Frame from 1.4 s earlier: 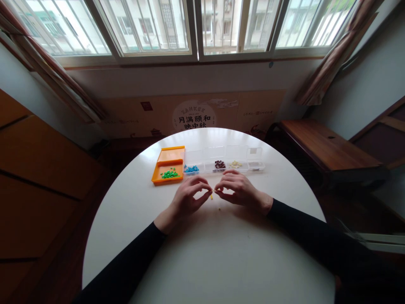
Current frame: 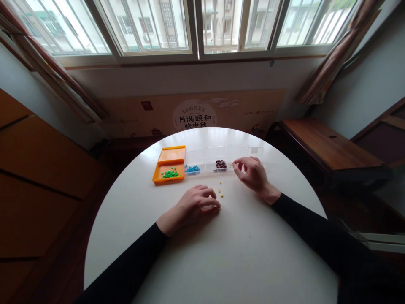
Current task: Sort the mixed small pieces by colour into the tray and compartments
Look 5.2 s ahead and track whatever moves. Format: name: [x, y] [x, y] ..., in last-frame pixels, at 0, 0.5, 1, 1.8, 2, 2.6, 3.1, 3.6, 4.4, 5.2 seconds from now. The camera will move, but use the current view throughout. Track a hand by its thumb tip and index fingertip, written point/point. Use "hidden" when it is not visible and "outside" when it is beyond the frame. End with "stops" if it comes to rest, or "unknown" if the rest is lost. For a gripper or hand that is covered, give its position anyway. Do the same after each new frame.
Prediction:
pale yellow bead: [220, 208] [218, 198] [215, 190] [222, 181] [222, 181] [241, 159] hidden hidden hidden hidden
pale yellow bead: hidden hidden hidden hidden hidden hidden [221, 195] [215, 185] stops
left hand: [219, 209]/[220, 209] [218, 198]/[218, 200] [215, 190]/[214, 192] [210, 189]/[209, 193] [209, 189]/[209, 193] [215, 196]/[218, 193] [221, 195]/[222, 197] [216, 187]/[215, 186] stops
right hand: [235, 165]/[234, 167] [225, 181]/[224, 184] [217, 191]/[218, 190] [225, 182]/[225, 183] [224, 182]/[224, 183] [242, 160]/[241, 160] [236, 162]/[236, 163] [222, 185]/[220, 185] stops

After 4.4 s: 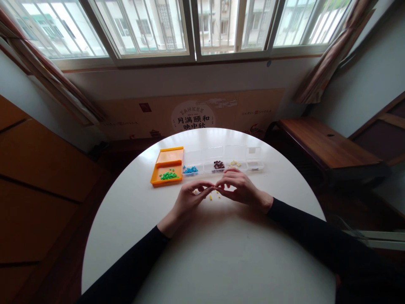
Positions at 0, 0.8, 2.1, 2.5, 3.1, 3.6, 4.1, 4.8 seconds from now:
pale yellow bead: [215, 187] [216, 187] [235, 162] hidden hidden hidden hidden hidden
yellow bead: [211, 198] [211, 198] [211, 198] [211, 198] [211, 197] [213, 197] [227, 176] [236, 171]
left hand: [215, 189]/[215, 188] [213, 189]/[213, 188] [193, 190]/[196, 189] [192, 192]/[196, 193] [193, 190]/[194, 193] [192, 191]/[194, 192] [194, 189]/[194, 193] [195, 190]/[197, 191]
right hand: [217, 189]/[216, 189] [219, 187]/[217, 189] [237, 164]/[236, 166] [218, 196]/[214, 193] [215, 197]/[213, 198] [215, 196]/[215, 197] [231, 176]/[231, 177] [240, 171]/[239, 173]

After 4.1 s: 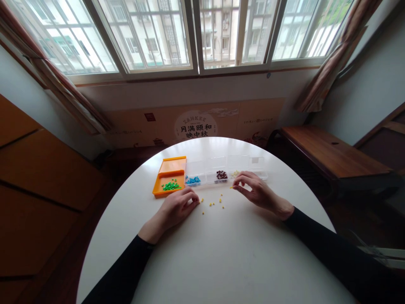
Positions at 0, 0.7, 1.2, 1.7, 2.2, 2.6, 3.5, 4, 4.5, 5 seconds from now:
yellow bead: [232, 187] [241, 182] [255, 170] hidden hidden hidden hidden hidden hidden hidden
yellow bead: hidden hidden hidden [203, 201] [214, 201] [219, 201] [257, 171] [260, 170] hidden hidden
left hand: [197, 201]/[197, 204] [198, 201]/[200, 202] [198, 202]/[200, 203] [200, 201]/[201, 203] [214, 200]/[211, 200] [219, 202]/[215, 203] [205, 198]/[205, 201] [206, 199]/[206, 202] [204, 202]/[206, 204] [206, 210]/[206, 212]
right hand: [235, 187]/[235, 188] [245, 182]/[243, 184] [258, 171]/[258, 173] [254, 172]/[254, 174] [222, 201]/[222, 200] [221, 204]/[219, 204] [260, 172]/[257, 173] [261, 171]/[259, 172] [249, 182]/[247, 185] [239, 198]/[239, 201]

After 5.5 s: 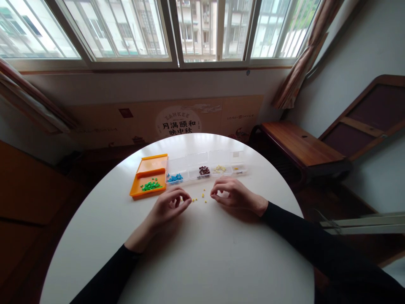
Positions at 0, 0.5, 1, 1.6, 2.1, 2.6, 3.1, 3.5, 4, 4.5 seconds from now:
yellow bead: [190, 200] [202, 196] [203, 196] [204, 196] [213, 188] [238, 165] [239, 166] hidden hidden hidden
yellow bead: [187, 197] [187, 197] [187, 197] [187, 197] [187, 197] [187, 197] [187, 197] [189, 196] [197, 200] [202, 200]
left hand: [190, 200]/[190, 203] [202, 196]/[201, 200] [202, 197]/[203, 200] [203, 198]/[203, 200] [187, 194]/[188, 197] [182, 196]/[184, 195] [181, 201]/[182, 200] [185, 198]/[185, 200] [197, 200]/[196, 203] [200, 201]/[201, 204]
right hand: [214, 196]/[214, 198] [204, 199]/[205, 199] [206, 197]/[205, 197] [207, 198]/[206, 198] [216, 189]/[215, 191] [239, 165]/[239, 167] [240, 166]/[239, 167] [230, 172]/[230, 176] [204, 203]/[203, 201] [204, 202]/[204, 202]

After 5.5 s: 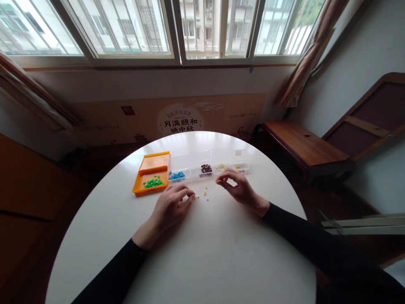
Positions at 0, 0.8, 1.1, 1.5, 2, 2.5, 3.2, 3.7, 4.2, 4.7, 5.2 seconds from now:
yellow bead: [216, 181] [239, 161] hidden hidden hidden hidden hidden hidden hidden hidden hidden
yellow bead: hidden hidden [195, 198] [194, 193] [202, 195] [204, 196] [204, 195] [215, 185] [243, 161] [241, 163] hidden
left hand: [192, 196]/[193, 198] [193, 198]/[195, 199] [194, 197]/[194, 199] [192, 195]/[194, 195] [199, 196]/[199, 195] [202, 197]/[202, 196] [202, 197]/[202, 197] [190, 195]/[191, 196] [187, 194]/[188, 194] [187, 191]/[187, 192] [194, 193]/[195, 194]
right hand: [218, 182]/[218, 184] [241, 162]/[240, 163] [232, 167]/[232, 169] [216, 186]/[216, 188] [207, 196]/[208, 196] [206, 197]/[207, 197] [207, 197]/[208, 198] [217, 185]/[218, 187] [244, 162]/[244, 164] [242, 163]/[241, 164] [212, 190]/[212, 192]

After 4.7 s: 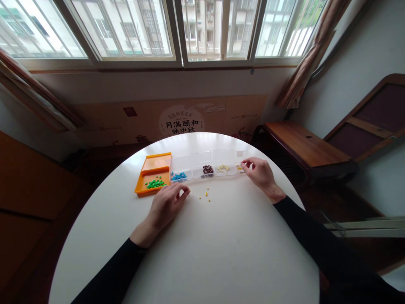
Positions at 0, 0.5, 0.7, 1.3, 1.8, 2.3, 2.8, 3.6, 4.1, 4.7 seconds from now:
yellow bead: [189, 192] [197, 192] [201, 193] [204, 193] [214, 186] [216, 183] [242, 163] hidden hidden hidden
left hand: [187, 192]/[187, 193] [194, 194]/[195, 194] [198, 195]/[199, 196] [199, 196]/[200, 196] [196, 198]/[196, 196] [196, 198]/[198, 197] [196, 197]/[197, 200] [198, 192]/[198, 195] [203, 195]/[205, 197] [202, 196]/[205, 196]
right hand: [242, 164]/[242, 165] [212, 191]/[212, 192] [207, 197]/[208, 196] [208, 195]/[208, 196] [216, 187]/[217, 189] [218, 183]/[219, 186] [242, 164]/[242, 165] [212, 191]/[211, 192] [206, 197]/[208, 197] [208, 195]/[209, 196]

